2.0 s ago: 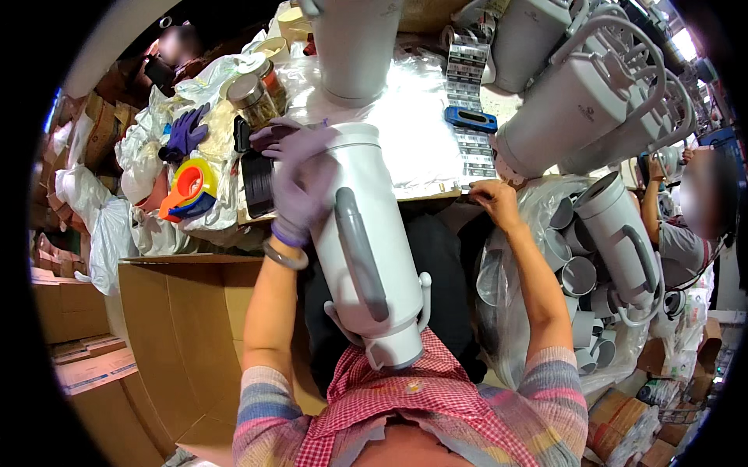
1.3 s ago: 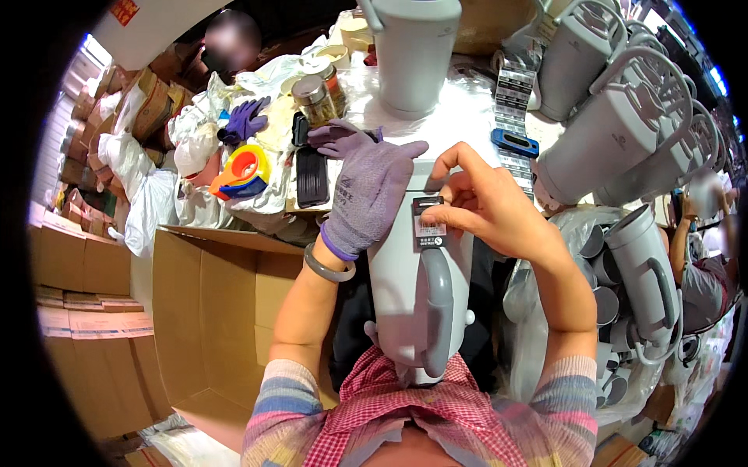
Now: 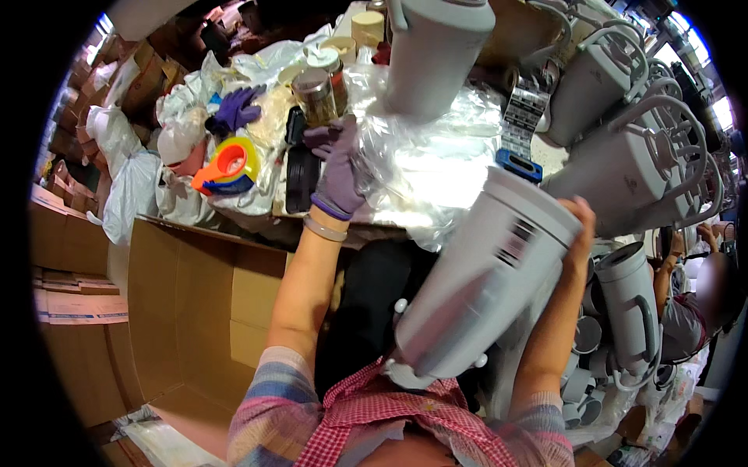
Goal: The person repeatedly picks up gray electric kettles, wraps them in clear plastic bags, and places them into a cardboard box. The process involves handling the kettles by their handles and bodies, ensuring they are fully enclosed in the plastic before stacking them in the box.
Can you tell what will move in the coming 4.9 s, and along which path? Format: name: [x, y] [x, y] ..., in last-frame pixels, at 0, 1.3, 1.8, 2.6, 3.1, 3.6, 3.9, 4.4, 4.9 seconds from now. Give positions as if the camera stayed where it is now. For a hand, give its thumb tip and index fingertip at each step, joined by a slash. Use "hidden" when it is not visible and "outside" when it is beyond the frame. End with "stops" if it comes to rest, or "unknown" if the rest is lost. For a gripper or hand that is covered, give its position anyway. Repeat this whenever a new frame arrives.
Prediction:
gray kettle: [485, 280] [446, 299] [435, 263] [472, 321] [225, 324] [258, 290] [271, 262] [272, 283] [272, 283]
gray kettle: [614, 175] [614, 175] [614, 175] [614, 175] [614, 175] [614, 175] [614, 175] [613, 185] [497, 300]
clear plastic bag: [392, 163] [452, 125] [456, 174] [472, 316] [209, 340] [252, 294] [267, 261] [272, 285] [272, 285]
black barcode sticker: [515, 242] hidden [431, 193] hidden hidden hidden hidden hidden hidden
left hand: [365, 145]/[380, 143] [446, 186]/[444, 172] [410, 208]/[403, 222] outside [305, 323]/[268, 305] [275, 271]/[274, 277] [286, 256]/[279, 255] [263, 262]/[242, 251] [399, 296]/[388, 209]
right hand: [575, 204]/[547, 212] [470, 209]/[481, 188] [488, 253]/[486, 245] [546, 425]/[558, 410] [242, 270]/[242, 274] [354, 255]/[349, 252] [387, 293]/[383, 278] [692, 140]/[694, 146] [663, 372]/[634, 374]

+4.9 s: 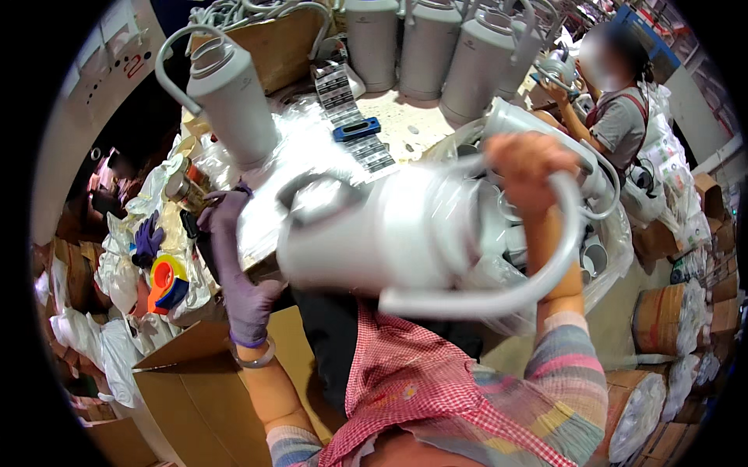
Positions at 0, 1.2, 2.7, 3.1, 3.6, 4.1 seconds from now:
gray kettle: [392, 231] [335, 332] [334, 259] [332, 265] [428, 238] [366, 251]
clear plastic bag: hidden hidden hidden hidden [320, 212] [264, 160]
gray cup lid: hidden [408, 296] [357, 321] [358, 338] [374, 332] [380, 325]
black barcode sticker: hidden hidden [315, 213] [311, 229] [463, 215] [320, 212]
left hand: [292, 270]/[248, 220] [289, 345]/[263, 336] [265, 196]/[273, 197] [252, 210]/[261, 210] [342, 244]/[327, 227] [244, 171]/[248, 164]
right hand: [557, 150]/[542, 181] [404, 264]/[388, 274] [315, 206]/[317, 187] [325, 179]/[346, 161] [479, 139]/[446, 163] [315, 156]/[335, 169]

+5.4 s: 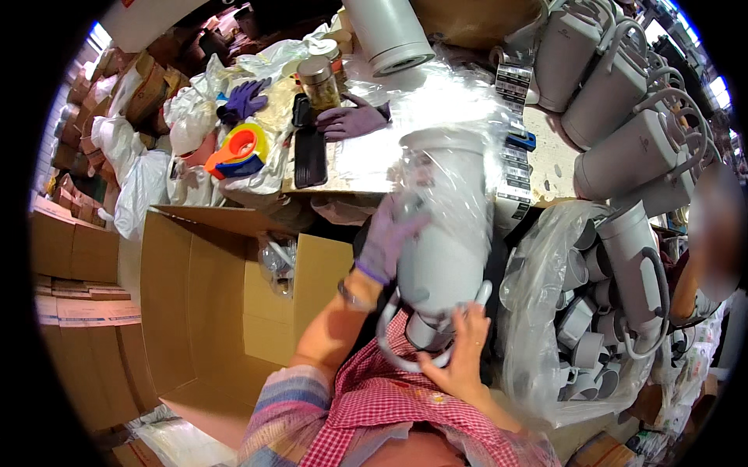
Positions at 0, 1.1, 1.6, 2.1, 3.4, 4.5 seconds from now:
gray kettle: [444, 233] [479, 251] [188, 386] [271, 329] [265, 310] [265, 310]
gray kettle: [386, 29] [386, 29] [386, 29] [386, 29] [483, 51] [393, 286]
clear plastic bag: [446, 175] [478, 265] [202, 393] [273, 327] [262, 310] [262, 310]
left hand: [423, 230]/[417, 209] [589, 430]/[617, 415] [127, 324]/[120, 304] [243, 315]/[257, 316] [244, 257]/[241, 224] [285, 263]/[291, 271]
right hand: [436, 348]/[474, 308] [530, 331]/[550, 308] [548, 278]/[506, 182] [429, 227]/[424, 226] [522, 121]/[555, 93] [556, 285]/[516, 253]

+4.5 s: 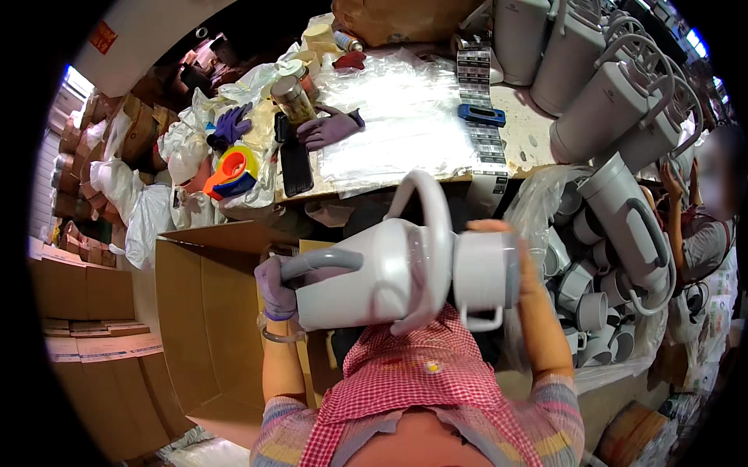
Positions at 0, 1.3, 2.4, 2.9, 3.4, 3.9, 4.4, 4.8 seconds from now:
gray kettle: [386, 274] [400, 211] [393, 207] [403, 207] [407, 219] [487, 238] [435, 210] [420, 193]
clear plastic bag: hidden hidden hidden hidden hidden [394, 144] [387, 125] [394, 76]
gray cup lid: [485, 271] [421, 292] [410, 291] [414, 294] [419, 303] [419, 303] [419, 303] [416, 285]
black barcode sticker: hidden [497, 184] [396, 165] [410, 170] [412, 170] [541, 246] [434, 174] [403, 157]
left hand: [281, 261]/[288, 269] [367, 127]/[369, 126] [375, 137]/[371, 141] [385, 138]/[382, 141] [393, 140]/[386, 145] [419, 169]/[410, 162] [383, 116]/[391, 117] [361, 92]/[368, 94]
right hand: [529, 244]/[489, 221] [504, 185]/[504, 179] [396, 162]/[403, 145] [416, 157]/[412, 127] [418, 181]/[414, 141] [586, 193]/[545, 188] [470, 126]/[465, 145] [435, 95]/[437, 92]

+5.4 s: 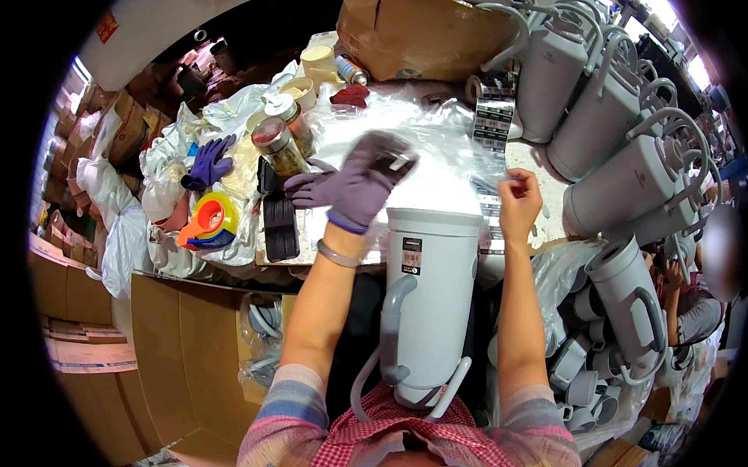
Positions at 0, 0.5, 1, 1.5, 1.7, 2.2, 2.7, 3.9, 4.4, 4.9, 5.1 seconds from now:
gray kettle: [428, 301] [436, 311] [406, 313] [439, 386] [407, 407] outside [267, 416] hidden hidden hidden hidden
gray kettle: [629, 301] [629, 301] [629, 301] [629, 301] [629, 301] [629, 301] [629, 301] [351, 349] [344, 344] [351, 337] [322, 325]
clear plastic bag: [444, 158] [447, 228] [398, 281] [427, 285] [363, 358] outside [268, 416] hidden hidden hidden hidden
gray cup lid: [417, 396] [412, 400] [415, 400] [450, 463] outside outside hidden hidden hidden hidden hidden
gray cup lid: hidden hidden hidden hidden hidden hidden hidden [604, 318] [550, 406] [468, 402] [459, 385]
black barcode sticker: [411, 256] [416, 273] [364, 271] hidden hidden hidden hidden hidden hidden hidden hidden
left hand: [368, 153]/[381, 150] [409, 298]/[414, 253] [375, 355]/[372, 337] [416, 309]/[402, 300] [390, 370]/[383, 348] outside [251, 395]/[249, 395] [333, 402]/[316, 384] [266, 375]/[276, 378] [258, 408]/[267, 408] [261, 431]/[268, 427]
right hand: [497, 185]/[504, 181] [493, 281]/[499, 291] [429, 429]/[416, 406] outside/[507, 427] outside/[477, 442] outside [396, 388]/[396, 372] [602, 337]/[616, 318] [599, 417]/[556, 358] [511, 373]/[482, 364] [490, 346]/[461, 352]

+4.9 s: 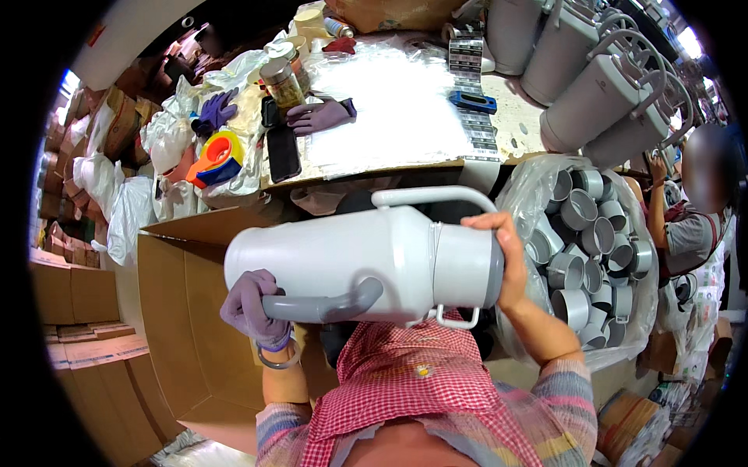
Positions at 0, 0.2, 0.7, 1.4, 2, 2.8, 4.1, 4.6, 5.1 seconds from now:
gray kettle: [351, 266] [323, 255] [295, 201] [366, 184] [352, 217] [380, 232] [417, 234] [414, 233] [492, 242]
gray cup lid: [467, 266] [457, 261] [433, 283] hidden hidden hidden [439, 300] [427, 327] hidden
black barcode sticker: hidden hidden hidden hidden hidden [503, 148] [449, 155] [431, 165] [532, 207]
left hand: [258, 287]/[267, 293] [258, 287]/[266, 290] [267, 241]/[270, 222] [363, 182]/[369, 179] [373, 237]/[376, 228] [321, 114]/[345, 125] [406, 107]/[390, 109] [392, 115]/[374, 119] [385, 138]/[368, 111]
right hand: [503, 225]/[474, 226] [480, 216]/[454, 227] [604, 204]/[586, 191] [641, 155]/[626, 146] [566, 114]/[546, 101] [494, 148]/[496, 130] [449, 148]/[445, 105] [426, 162]/[441, 121] [591, 145]/[537, 153]

